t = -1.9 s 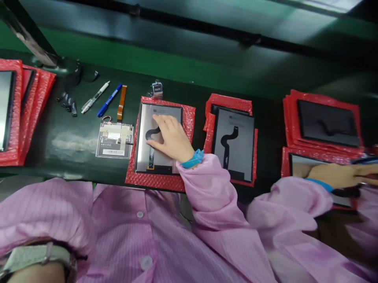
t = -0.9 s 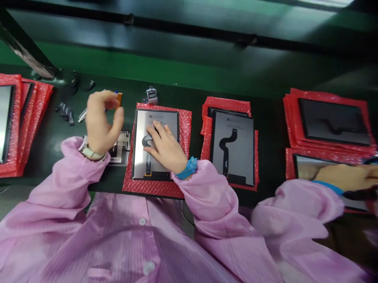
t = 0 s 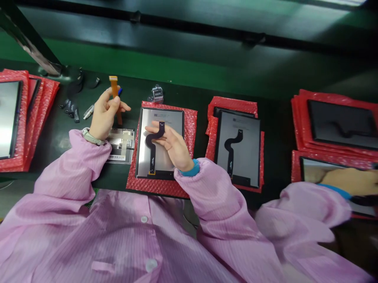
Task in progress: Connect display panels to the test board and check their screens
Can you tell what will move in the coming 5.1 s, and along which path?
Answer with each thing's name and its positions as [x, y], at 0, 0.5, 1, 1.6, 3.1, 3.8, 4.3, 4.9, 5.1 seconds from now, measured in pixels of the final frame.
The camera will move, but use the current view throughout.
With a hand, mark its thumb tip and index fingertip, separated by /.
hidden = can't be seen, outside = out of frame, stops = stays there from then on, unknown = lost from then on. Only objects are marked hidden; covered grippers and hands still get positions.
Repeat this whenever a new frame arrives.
orange ribbon cable: [116, 94] [125, 107] [140, 133] hidden hidden hidden [125, 124] stops
left hand: [123, 96]/[124, 92] [129, 109]/[134, 117] [142, 132]/[141, 138] [145, 136]/[141, 142] [148, 137]/[144, 140] [148, 137]/[144, 139] [118, 147]/[118, 140] [123, 159]/[129, 147] [123, 160]/[128, 147]
right hand: [167, 128]/[150, 122] [152, 141]/[148, 146] [150, 140]/[151, 146] [150, 138]/[152, 146] [149, 138]/[150, 145] [149, 138]/[148, 144] [169, 152]/[172, 134] [181, 170]/[183, 156] [182, 170]/[183, 158]

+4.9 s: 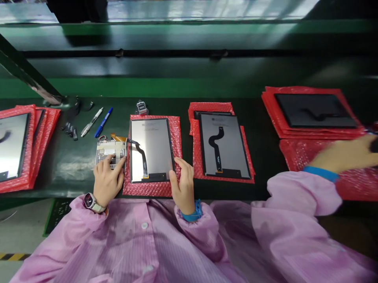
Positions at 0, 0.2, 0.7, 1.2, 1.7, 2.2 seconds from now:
display panel with black flex cable: [151, 149] [151, 150] [152, 149] [151, 145] [111, 147] [110, 143]
left hand: [120, 169]/[124, 157] [120, 169]/[124, 158] [125, 179]/[132, 168] [133, 181]/[133, 169] [95, 137]/[104, 130] [92, 143]/[98, 132]
right hand: [172, 172]/[173, 159] [173, 172]/[172, 160] [174, 172]/[172, 165] [168, 176]/[172, 162] [96, 187]/[105, 165] [124, 174]/[130, 155]

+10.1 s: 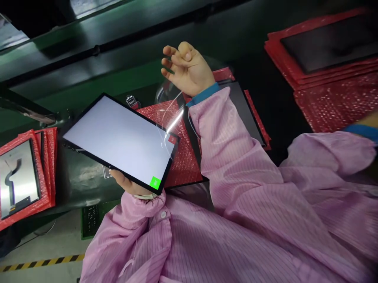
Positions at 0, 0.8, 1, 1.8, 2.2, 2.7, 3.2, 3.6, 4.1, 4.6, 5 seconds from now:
display panel with black flex cable: [122, 140] [111, 151] [111, 152] [155, 147] [166, 153] [165, 155] [180, 148] [177, 148] [167, 144] [159, 150] [159, 150]
orange ribbon cable: hidden hidden hidden [118, 139] [118, 139] [118, 139] [118, 139] [118, 139] [118, 139] [124, 143] [130, 146]
clear protective film: [174, 110] [163, 122] [163, 122] hidden hidden hidden hidden hidden hidden hidden hidden
left hand: [110, 167]/[121, 136] [126, 194]/[162, 147] [126, 193]/[161, 146] [159, 157]/[158, 132] [131, 162]/[134, 156] [137, 170]/[129, 160] [147, 179]/[139, 164] [146, 176]/[139, 160] [144, 175]/[138, 162] [135, 138]/[135, 126] [134, 142]/[136, 140]
right hand: [170, 60]/[189, 61] [158, 64]/[176, 69] [156, 64]/[174, 68] [130, 90]/[139, 107] [142, 108]/[150, 111] [146, 108]/[148, 113] [172, 100]/[169, 98] [182, 105]/[176, 96] [168, 105]/[165, 100] [141, 135]/[153, 136] [138, 147]/[136, 134]

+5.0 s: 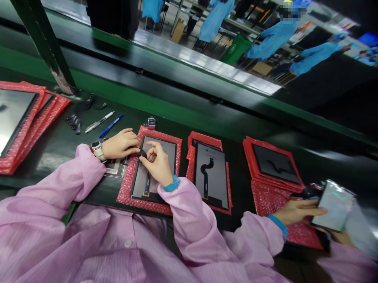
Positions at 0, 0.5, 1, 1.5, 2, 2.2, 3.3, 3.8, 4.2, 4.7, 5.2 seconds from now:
display panel with black flex cable: [154, 170] [154, 170] [154, 170] [155, 169] [160, 168] [161, 167] outside stops
red bubble wrap sleeve: [151, 171] [151, 171] [151, 171] [151, 170] [158, 166] [159, 165] [18, 120] stops
orange ribbon cable: [131, 152] [136, 158] [130, 142] [124, 125] stops
left hand: [140, 151]/[139, 150] [136, 158]/[135, 157] [137, 156]/[135, 159] [132, 140]/[122, 118] [138, 184]/[137, 164] [139, 184]/[129, 159] unknown
right hand: [141, 157]/[145, 145] [139, 158]/[140, 161] [136, 157]/[141, 163] [170, 139]/[167, 138] [186, 134]/[183, 135] [192, 133]/[190, 134] [145, 129]/[149, 115] [151, 132]/[165, 117] [169, 175]/[172, 162] [200, 190]/[210, 189] [223, 191]/[227, 194]

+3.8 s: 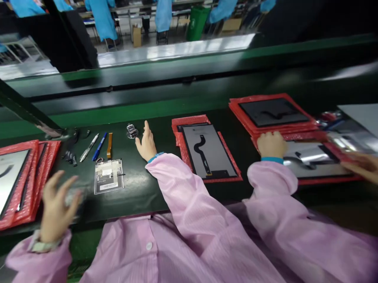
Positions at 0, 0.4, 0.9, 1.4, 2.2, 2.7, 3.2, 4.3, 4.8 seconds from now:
display panel with black flex cable: [208, 152] [208, 152] [207, 152] [205, 151] [136, 177] [151, 182] [152, 180] [158, 167] [156, 170]
red bubble wrap sleeve: [208, 156] [208, 156] [206, 157] [204, 156] [158, 166] [157, 172] [152, 174] [156, 171] [155, 174]
left hand: [80, 192]/[79, 178] [150, 205]/[157, 198] [179, 198]/[179, 185] [197, 170]/[190, 163] [121, 169]/[115, 154] [135, 170]/[137, 154] [139, 164]/[136, 151] [150, 198]/[144, 180] [116, 166]/[116, 158]
right hand: [137, 140]/[143, 123] [166, 171]/[164, 158] [198, 174]/[209, 169] [223, 166]/[231, 167] [159, 190]/[157, 182] [166, 150]/[164, 147] [155, 139]/[154, 143] [151, 136]/[154, 140] [153, 140]/[152, 136]

